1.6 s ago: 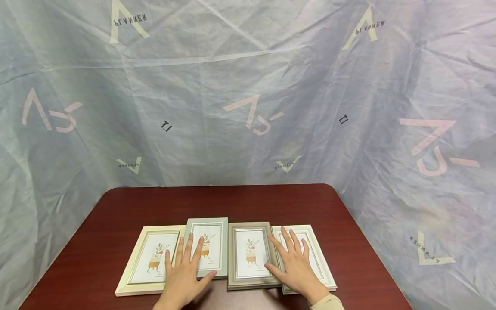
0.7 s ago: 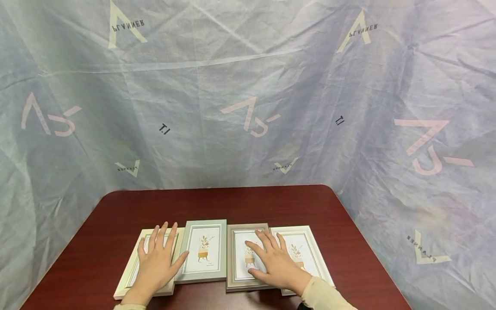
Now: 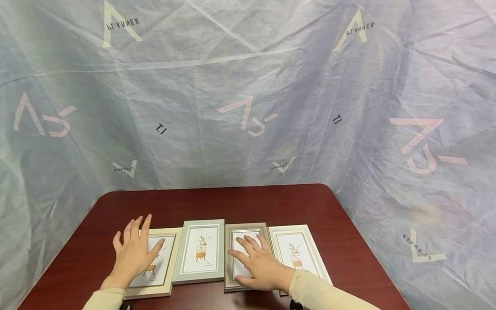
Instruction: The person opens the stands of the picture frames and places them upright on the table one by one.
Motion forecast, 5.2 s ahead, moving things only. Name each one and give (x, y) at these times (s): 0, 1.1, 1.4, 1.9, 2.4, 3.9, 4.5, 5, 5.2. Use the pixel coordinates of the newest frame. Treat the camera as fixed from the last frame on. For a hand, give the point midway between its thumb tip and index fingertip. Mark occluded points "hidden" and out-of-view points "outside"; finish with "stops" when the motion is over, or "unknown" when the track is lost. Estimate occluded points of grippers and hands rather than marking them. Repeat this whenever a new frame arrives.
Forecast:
left hand: (157, 229) (154, 224) (156, 226) (149, 233) (149, 234) (146, 228) (140, 226) stops
right hand: (232, 265) (206, 280) (195, 284) (185, 284) (180, 291) (197, 263) (217, 243) (235, 235) (240, 234)

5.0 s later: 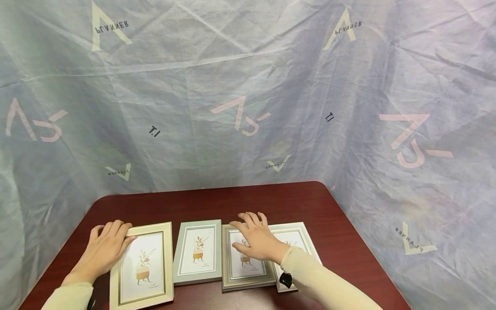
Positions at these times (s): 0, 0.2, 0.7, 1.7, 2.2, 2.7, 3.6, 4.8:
cream picture frame with gold trim: (143, 264) (144, 263) (144, 263) (183, 246) (192, 246) (205, 238) (216, 234) (223, 242)
left hand: (133, 232) (134, 232) (137, 231) (179, 212) (191, 216) (203, 219) (199, 219) (204, 225)
right hand: (231, 235) (236, 234) (238, 231) (252, 207) (255, 209) (256, 210) (274, 210) (273, 215)

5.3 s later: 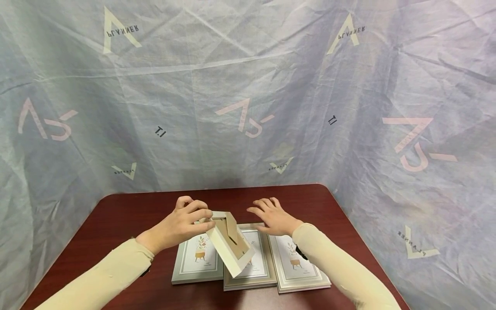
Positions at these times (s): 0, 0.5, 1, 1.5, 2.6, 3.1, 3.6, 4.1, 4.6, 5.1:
right hand: (252, 219) (239, 218) (236, 220) (237, 220) (249, 216) (251, 215) (249, 217) (251, 215) (270, 211) (283, 213)

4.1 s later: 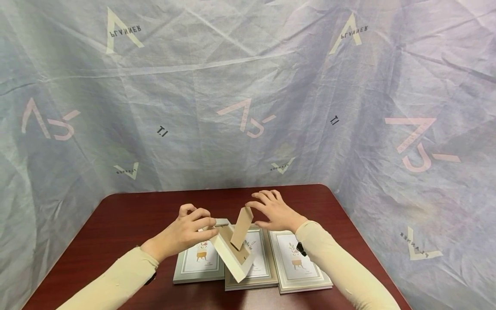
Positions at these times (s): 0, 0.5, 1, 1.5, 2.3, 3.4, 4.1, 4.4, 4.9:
cream picture frame with gold trim: (229, 249) (226, 245) (223, 241) (223, 228) (222, 218) (231, 211) (233, 207) (237, 199) (239, 192)
left hand: (215, 232) (210, 231) (207, 229) (207, 217) (211, 204) (220, 194) (223, 187) (227, 180) (231, 174)
right hand: (252, 215) (272, 211) (284, 213) (286, 214) (275, 217) (254, 219) (255, 212) (257, 205) (259, 197)

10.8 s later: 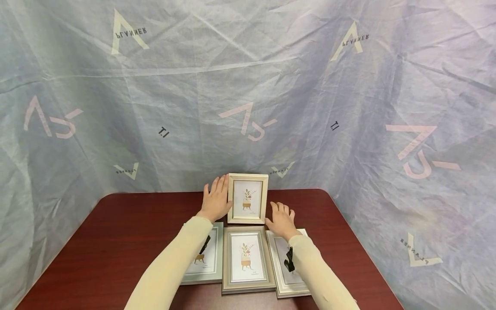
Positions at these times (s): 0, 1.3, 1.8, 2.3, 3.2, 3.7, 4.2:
left hand: (230, 188) (209, 212) (199, 220) (196, 226) (196, 224) (196, 218) (196, 216)
right hand: (269, 211) (254, 227) (247, 237) (240, 245) (242, 244) (251, 240) (261, 236)

